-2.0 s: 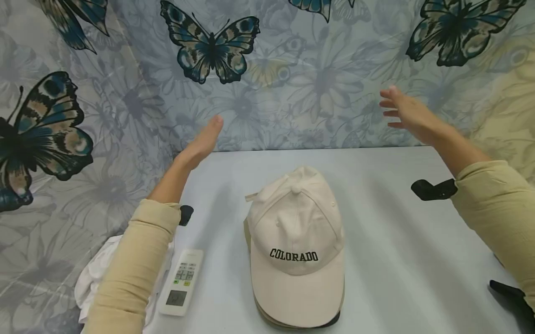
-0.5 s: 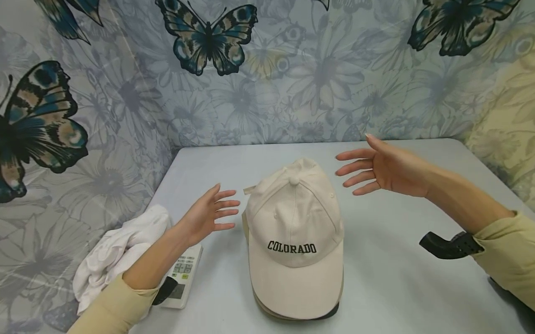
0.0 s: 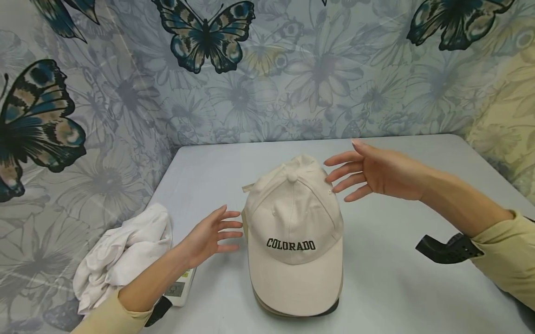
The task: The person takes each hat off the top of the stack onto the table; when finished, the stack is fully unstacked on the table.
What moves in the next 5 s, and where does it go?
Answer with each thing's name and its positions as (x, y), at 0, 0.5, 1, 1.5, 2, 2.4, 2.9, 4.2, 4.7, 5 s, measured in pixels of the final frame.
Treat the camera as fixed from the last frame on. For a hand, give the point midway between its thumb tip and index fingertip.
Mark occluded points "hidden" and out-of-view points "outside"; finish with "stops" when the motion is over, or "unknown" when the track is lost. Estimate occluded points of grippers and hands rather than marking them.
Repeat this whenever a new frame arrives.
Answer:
cream Colorado cap: (294, 236) (294, 236) (294, 236) (294, 234) (293, 234) (293, 232) (294, 228) (307, 206) (340, 196) (363, 194)
left hand: (241, 210) (248, 232) (250, 238) (248, 236) (247, 235) (247, 231) (245, 226) (254, 205) (289, 195) (314, 193)
right hand: (346, 156) (336, 165) (331, 180) (323, 191) (323, 189) (324, 186) (328, 180) (350, 152) (385, 141) (411, 137)

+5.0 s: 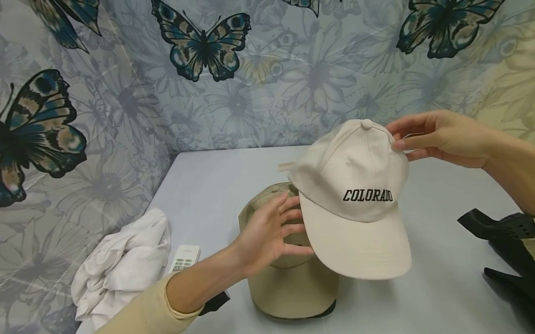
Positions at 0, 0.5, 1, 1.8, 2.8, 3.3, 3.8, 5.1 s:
cream Colorado cap: (355, 195) (386, 197) (398, 213) (409, 231) (425, 247) (432, 248) (411, 253) (411, 253)
left hand: (308, 195) (338, 197) (352, 209) (377, 227) (389, 236) (389, 237) (387, 233) (313, 188)
right hand: (399, 141) (428, 145) (436, 160) (444, 182) (459, 199) (464, 201) unknown

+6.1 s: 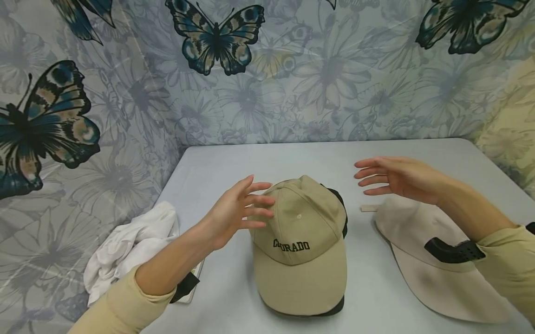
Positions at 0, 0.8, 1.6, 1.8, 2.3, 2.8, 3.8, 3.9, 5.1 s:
khaki Colorado cap: (298, 243) (298, 243) (298, 243) (298, 243) (298, 244) (301, 242) (300, 242) (300, 242) (298, 227)
left hand: (269, 181) (252, 207) (257, 231) (258, 235) (256, 232) (258, 227) (255, 229) (255, 229) (249, 212)
right hand: (374, 166) (344, 174) (327, 181) (325, 182) (322, 182) (327, 181) (329, 199) (330, 199) (339, 185)

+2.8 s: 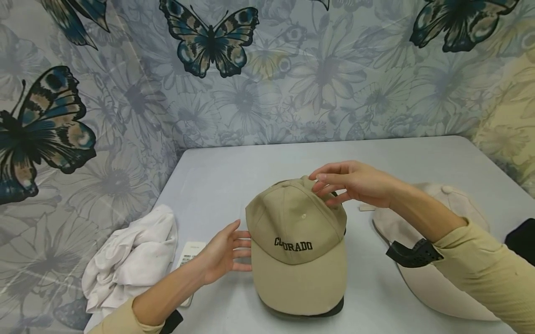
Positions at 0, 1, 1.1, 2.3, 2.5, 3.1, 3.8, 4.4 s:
khaki Colorado cap: (298, 242) (297, 243) (297, 242) (295, 228) (295, 221) (289, 190) (273, 164) (253, 152)
left hand: (255, 228) (252, 230) (252, 231) (245, 214) (244, 206) (237, 181) (226, 162) (210, 151)
right hand: (322, 181) (325, 199) (326, 200) (334, 185) (336, 176) (328, 143) (312, 124) (286, 113)

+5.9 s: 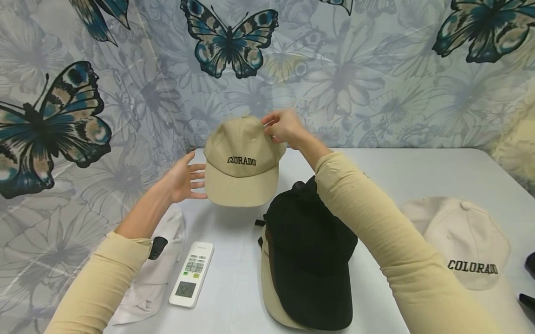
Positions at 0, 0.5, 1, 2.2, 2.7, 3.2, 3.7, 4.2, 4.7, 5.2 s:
khaki Colorado cap: (242, 161) (233, 164) (226, 163) (217, 168) (218, 170) (220, 171) (223, 165) stops
left hand: (207, 157) (201, 159) (196, 157) unknown
right hand: (269, 127) (260, 124) (254, 121) (245, 132) (242, 135) (243, 135) (249, 130) (266, 121) (284, 119) (299, 127)

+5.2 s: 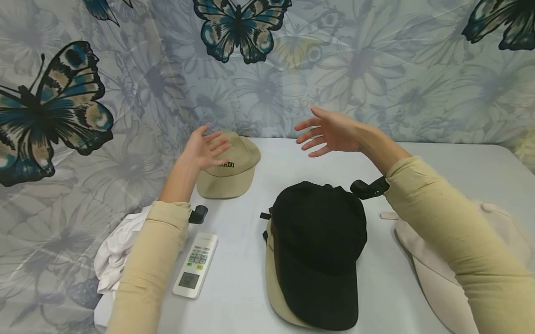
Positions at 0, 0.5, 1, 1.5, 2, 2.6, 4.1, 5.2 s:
black cap: (318, 253) (318, 253) (318, 253) (318, 253) (318, 253) (318, 253) (341, 269) (344, 266)
left hand: (221, 128) (254, 150) (271, 190) (280, 216) (280, 228) (283, 236) stops
right hand: (311, 118) (334, 136) (358, 156) (366, 178) (367, 194) (369, 204) (372, 209) (373, 202)

